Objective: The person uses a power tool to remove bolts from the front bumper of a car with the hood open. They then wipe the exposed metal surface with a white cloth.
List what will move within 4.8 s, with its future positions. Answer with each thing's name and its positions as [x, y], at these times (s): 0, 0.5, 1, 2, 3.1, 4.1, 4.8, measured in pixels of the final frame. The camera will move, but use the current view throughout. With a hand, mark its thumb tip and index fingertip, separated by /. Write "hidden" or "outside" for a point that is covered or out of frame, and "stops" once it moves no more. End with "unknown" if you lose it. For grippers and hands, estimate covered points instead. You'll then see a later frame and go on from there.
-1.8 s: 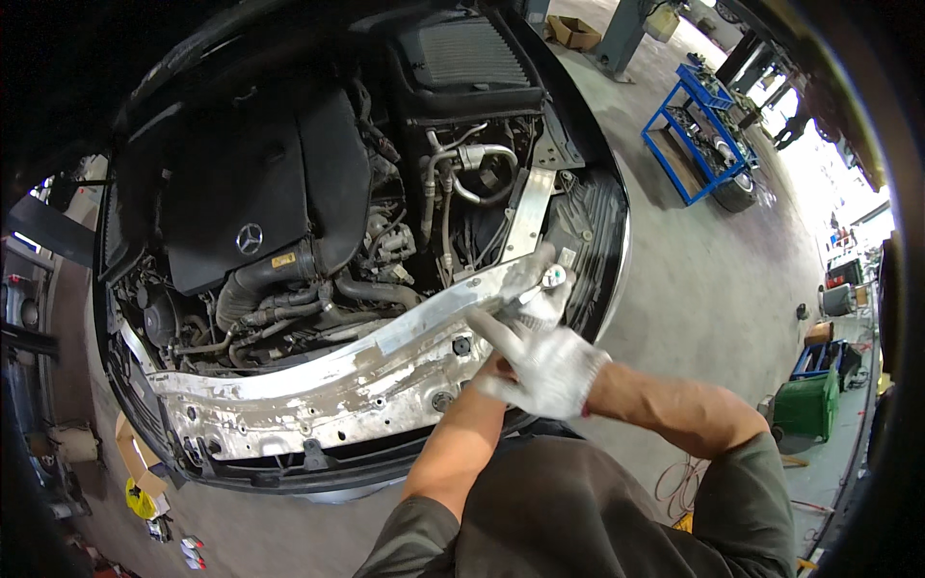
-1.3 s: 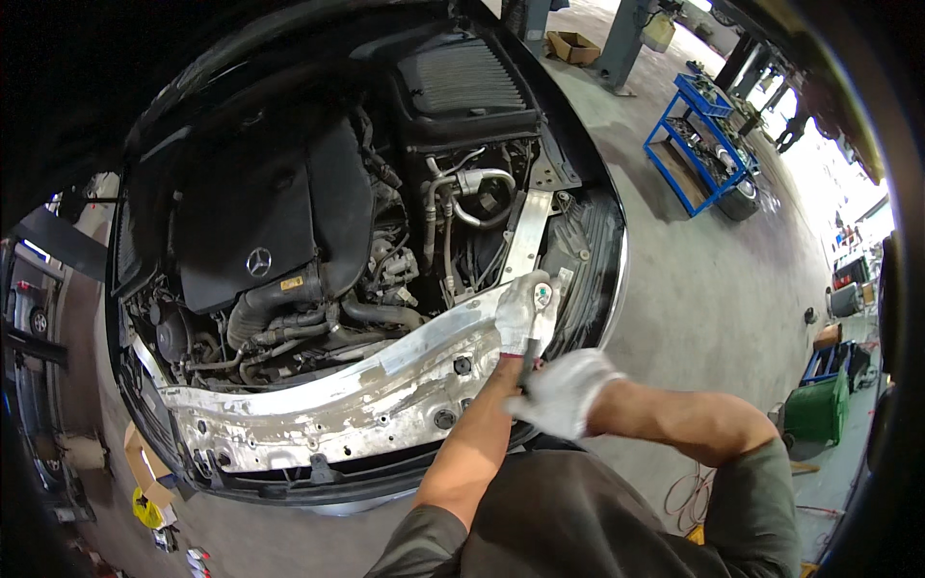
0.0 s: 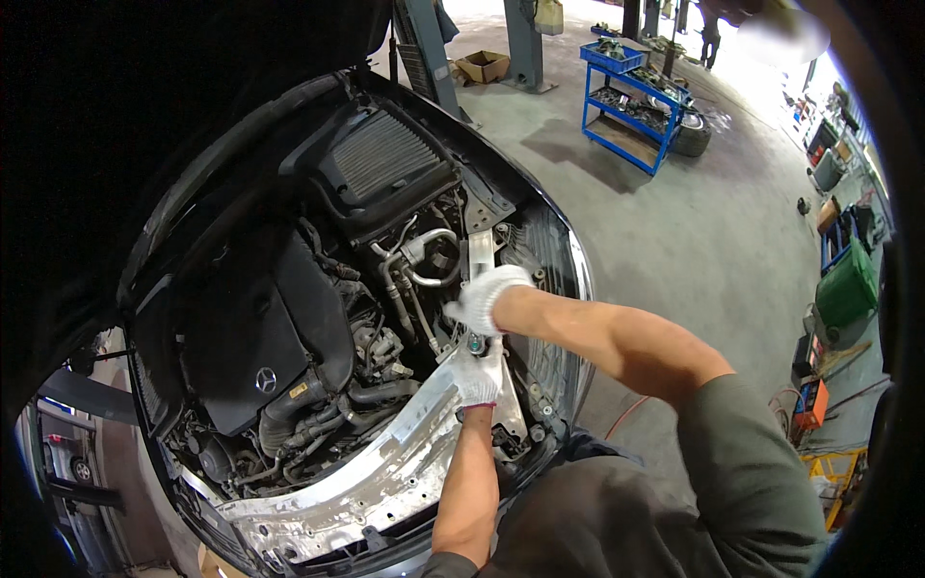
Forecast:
chrome ratchet wrench with green button: [477, 335] [489, 346] [500, 357] [485, 326] [480, 335] hidden [479, 342]
left hand: [495, 339]/[476, 329] [511, 336]/[501, 321] [504, 341]/[499, 326] [498, 345]/[491, 327] [490, 349]/[487, 329] [499, 344]/[493, 324] [500, 350]/[486, 332]
right hand: [444, 319]/[469, 321] [465, 355]/[466, 351] [491, 385]/[519, 371] [482, 348]/[497, 341] [499, 361]/[501, 349] [492, 337]/[491, 324] [480, 333]/[478, 323]

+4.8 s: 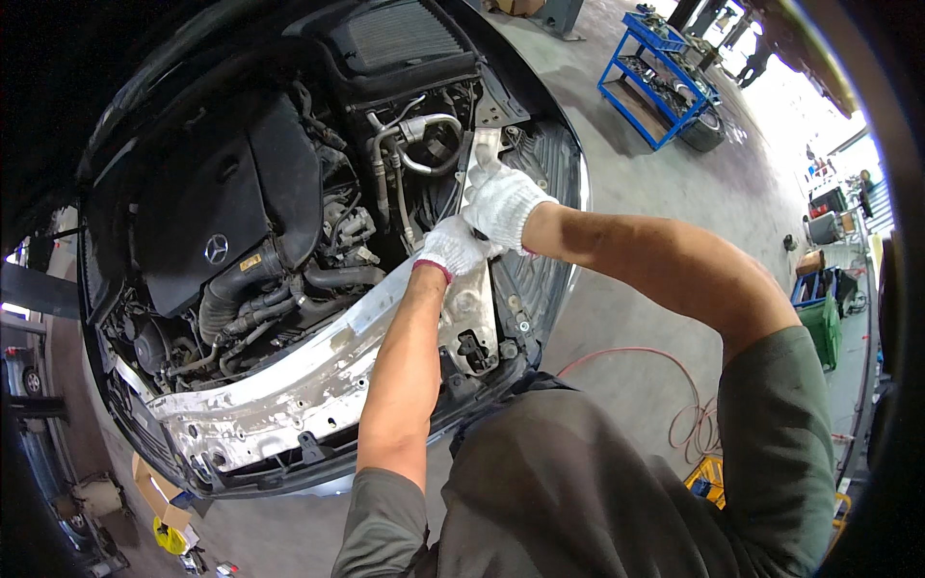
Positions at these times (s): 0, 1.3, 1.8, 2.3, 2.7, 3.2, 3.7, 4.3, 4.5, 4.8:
chrome ratchet wrench with green button: [478, 233] [519, 208] [545, 221] [517, 236] [497, 199] [478, 190] [489, 190] [456, 210] [476, 196] [505, 179]
left hand: [498, 248]/[485, 227] [521, 217]/[506, 203] [523, 221]/[519, 212] [527, 238]/[522, 222] [409, 263]/[399, 256] [408, 268]/[400, 257] [489, 193]/[467, 172] [501, 176]/[474, 168] [497, 189]/[481, 181] [486, 181]/[476, 172]
right hand: [486, 220]/[485, 210] [523, 204]/[520, 192] [536, 240]/[554, 243] [501, 252]/[509, 223] [497, 213]/[499, 190] [487, 203]/[483, 188] [491, 197]/[501, 184] [437, 273]/[434, 260] [416, 161]/[411, 156] [530, 154]/[527, 144]

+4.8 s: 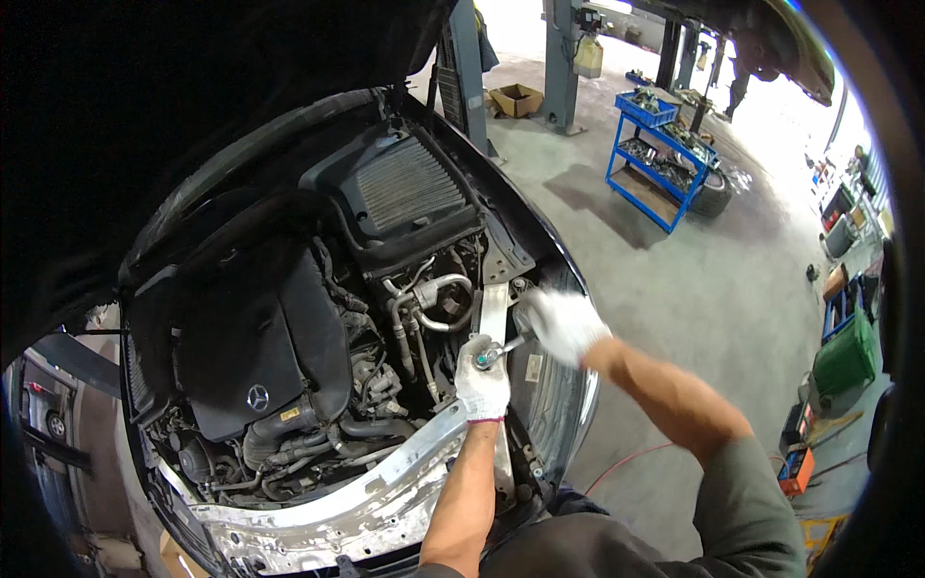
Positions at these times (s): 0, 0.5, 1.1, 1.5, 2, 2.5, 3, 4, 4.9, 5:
chrome ratchet wrench with green button: [510, 345] [475, 359] [468, 372] [490, 358] [473, 334] [490, 338] [508, 341] [503, 318] [527, 316] [526, 336]
left hand: [495, 345]/[485, 338] [500, 359]/[491, 351] [502, 349]/[494, 341] [489, 348]/[480, 339] [484, 355]/[478, 345] [533, 352]/[527, 345] [505, 361]/[503, 348] [511, 330]/[506, 329] [527, 331]/[522, 320] [521, 327]/[512, 315]
right hand: [529, 324]/[527, 310] [427, 332]/[423, 320] [426, 401]/[427, 394] [529, 351]/[533, 337] [474, 298]/[476, 293] [465, 319]/[467, 310] [522, 326]/[534, 322] [449, 306]/[453, 298] [548, 322]/[544, 307] [536, 361]/[540, 348]

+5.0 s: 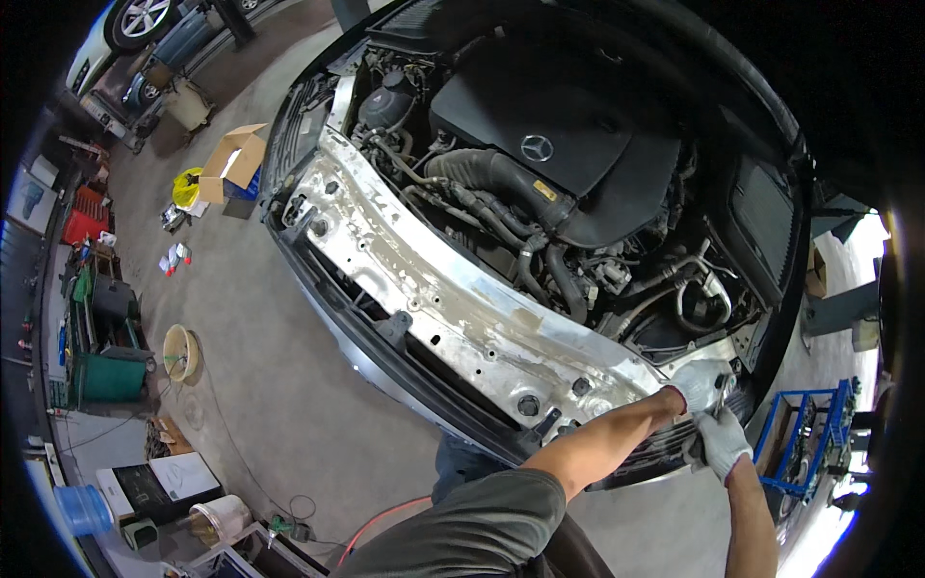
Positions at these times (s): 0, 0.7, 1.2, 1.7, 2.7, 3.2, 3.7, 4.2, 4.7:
chrome ratchet wrench with green button: [718, 400] [726, 393] [732, 395] [732, 400] [704, 401] [711, 382] [701, 383] [716, 389] [722, 388]
left hand: [720, 391]/[725, 378] [718, 398]/[722, 385] [725, 399]/[731, 383] [716, 410]/[722, 398] [702, 396]/[708, 389] [706, 390]/[713, 365] [708, 382]/[712, 374] [706, 395]/[707, 384] [703, 393]/[705, 384]
right hand: [710, 422]/[714, 418] [733, 395]/[738, 387] [736, 393]/[745, 383] [737, 411]/[746, 401] [699, 437]/[701, 436] [710, 418]/[709, 413] [691, 423]/[698, 418] [728, 409]/[726, 408] [718, 419]/[722, 416]

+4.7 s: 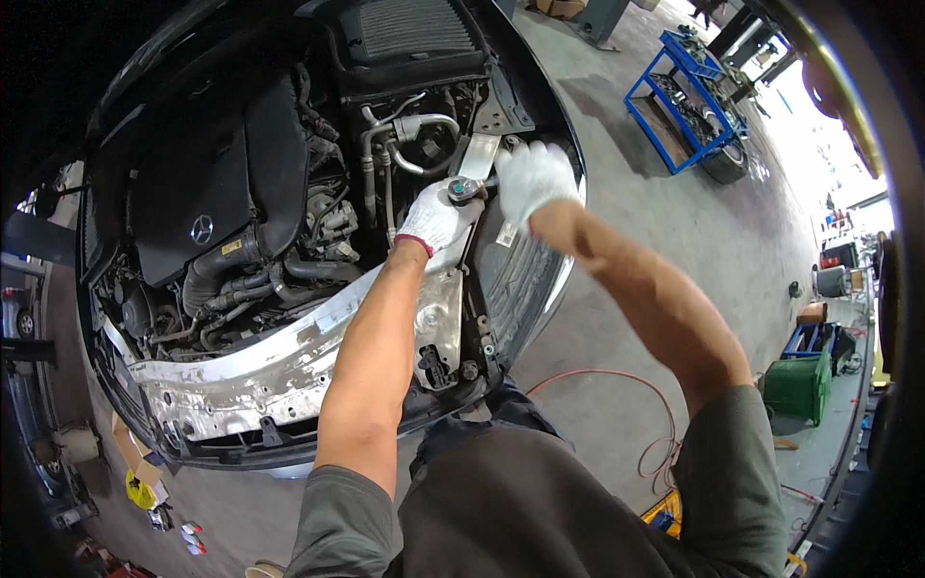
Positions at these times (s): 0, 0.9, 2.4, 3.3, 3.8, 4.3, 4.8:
chrome ratchet wrench with green button: [486, 184] [488, 186] [475, 213] [489, 213] [480, 221] [492, 210] [486, 212]
left hand: [478, 207]/[476, 197] [490, 203]/[480, 182] [471, 215]/[478, 207] [480, 205]/[491, 195] [481, 205]/[493, 197] [489, 211]/[500, 203] [472, 217]/[489, 206]
right hand: [507, 210]/[515, 198] [506, 179]/[502, 169] [488, 233]/[502, 227] [490, 230]/[505, 235] [475, 245]/[480, 252] [499, 228]/[503, 223] [499, 231]/[504, 222]

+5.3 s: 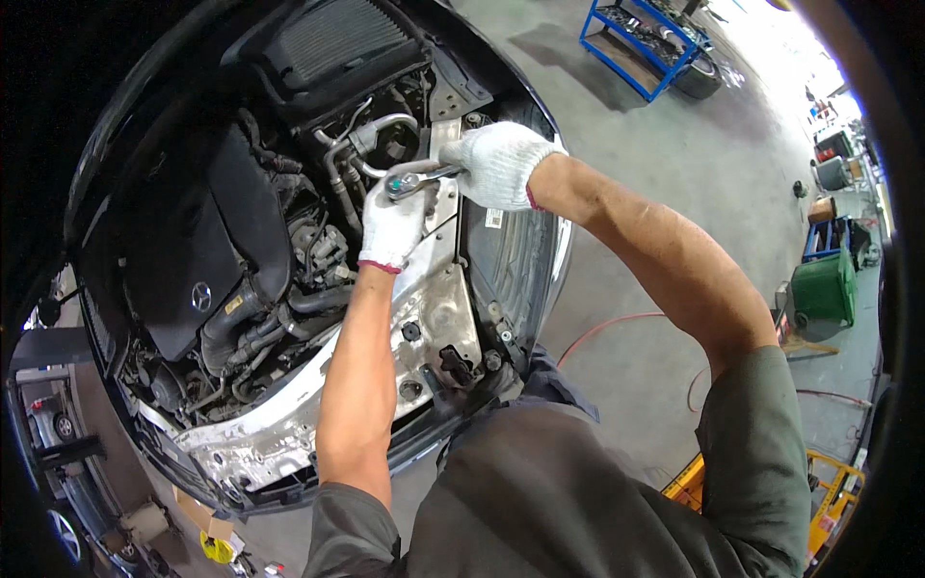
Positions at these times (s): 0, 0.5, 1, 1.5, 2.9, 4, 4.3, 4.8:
chrome ratchet wrench with green button: [431, 175] [399, 216] [380, 272] [403, 219] [388, 221] [433, 231] [425, 230] [412, 227]
left hand: [431, 190]/[432, 172] [397, 223]/[395, 206] [405, 215]/[386, 209] [400, 229]/[391, 221] [430, 224]/[423, 219] [417, 213]/[404, 202] [419, 214]/[410, 200] [408, 199]/[394, 193]
right hand: [464, 179]/[455, 169] [433, 218]/[422, 208] [390, 340]/[379, 315] [399, 177]/[407, 169] [313, 214]/[313, 193] [447, 265]/[437, 231] [307, 261]/[316, 233] [440, 307]/[405, 261]

